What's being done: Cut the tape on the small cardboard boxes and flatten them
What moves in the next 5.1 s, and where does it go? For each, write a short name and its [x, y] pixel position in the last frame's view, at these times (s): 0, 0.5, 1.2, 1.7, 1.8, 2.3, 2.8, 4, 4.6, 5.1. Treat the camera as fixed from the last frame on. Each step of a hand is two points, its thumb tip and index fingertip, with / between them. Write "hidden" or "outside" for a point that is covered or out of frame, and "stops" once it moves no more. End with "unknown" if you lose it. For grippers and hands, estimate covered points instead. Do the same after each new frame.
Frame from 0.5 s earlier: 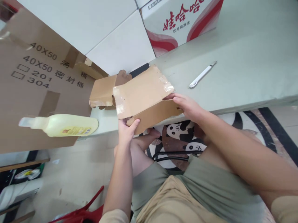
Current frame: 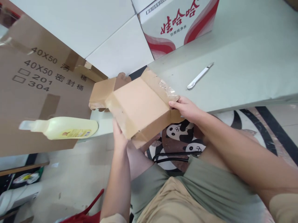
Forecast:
small brown cardboard box with clear tape: [141, 107] [131, 112] [147, 83] [226, 25] outside outside stops
small brown cardboard box with rounded tabs: [103, 93] [103, 93] [103, 93] [103, 93] [103, 93] [103, 93] [103, 93] [128, 94] [128, 85] [116, 97]
right hand: [167, 103]/[169, 107] [166, 109]/[164, 111] [174, 91]/[177, 98] unknown

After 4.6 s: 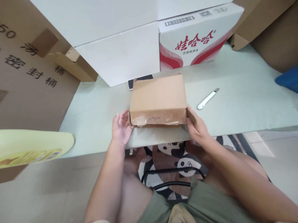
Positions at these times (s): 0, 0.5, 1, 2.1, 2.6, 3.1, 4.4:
small brown cardboard box with rounded tabs: [157, 101] [138, 113] [160, 128] [165, 123] outside [238, 32] [238, 32]
small brown cardboard box with torn patch: [78, 65] [78, 65] [78, 65] [78, 65] [78, 65] [78, 65] [70, 68]
left hand: [119, 114]/[129, 114] [114, 119]/[124, 116] [127, 134]/[136, 126] [134, 117]/[135, 114] [134, 114]/[137, 113] [132, 111]/[135, 111] [96, 114]/[95, 116]
right hand: [186, 118]/[183, 104] [174, 132]/[166, 121] [197, 114]/[190, 109] [202, 124]/[195, 120] [290, 100]/outside [229, 69]/[234, 67] [68, 77]/[69, 77]

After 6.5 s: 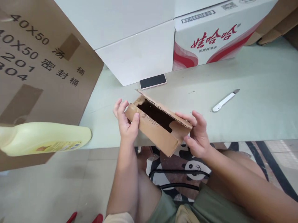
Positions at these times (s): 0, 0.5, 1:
small brown cardboard box with torn patch: [157, 124] [159, 123] [157, 105]
left hand: [139, 115]/[129, 102] [135, 114]/[138, 107] [124, 116]/[136, 118]
right hand: [182, 137]/[184, 116] [188, 126]/[183, 112] [172, 138]/[167, 115]

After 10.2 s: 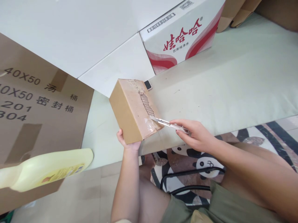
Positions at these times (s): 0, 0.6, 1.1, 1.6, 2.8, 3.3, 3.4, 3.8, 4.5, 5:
right hand: [178, 131]/[168, 125] [178, 132]/[168, 125] [177, 132]/[168, 126] [178, 133]/[168, 126] [176, 135]/[167, 127] [176, 135]/[167, 127] [176, 135]/[167, 127] [175, 136]/[167, 127] stops

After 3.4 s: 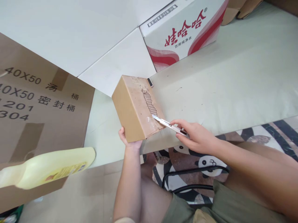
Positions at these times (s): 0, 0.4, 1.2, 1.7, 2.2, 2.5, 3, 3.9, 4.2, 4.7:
white utility knife: [170, 125] [170, 125] [170, 126] [170, 126] [171, 126] [171, 125] [173, 124] [188, 109] stops
right hand: [178, 135]/[169, 126] [177, 135]/[169, 126] [176, 135]/[169, 126] [176, 134]/[169, 127] [176, 132]/[170, 126] [176, 130]/[170, 125] [175, 134]/[178, 132] [182, 121]/[191, 124] stops

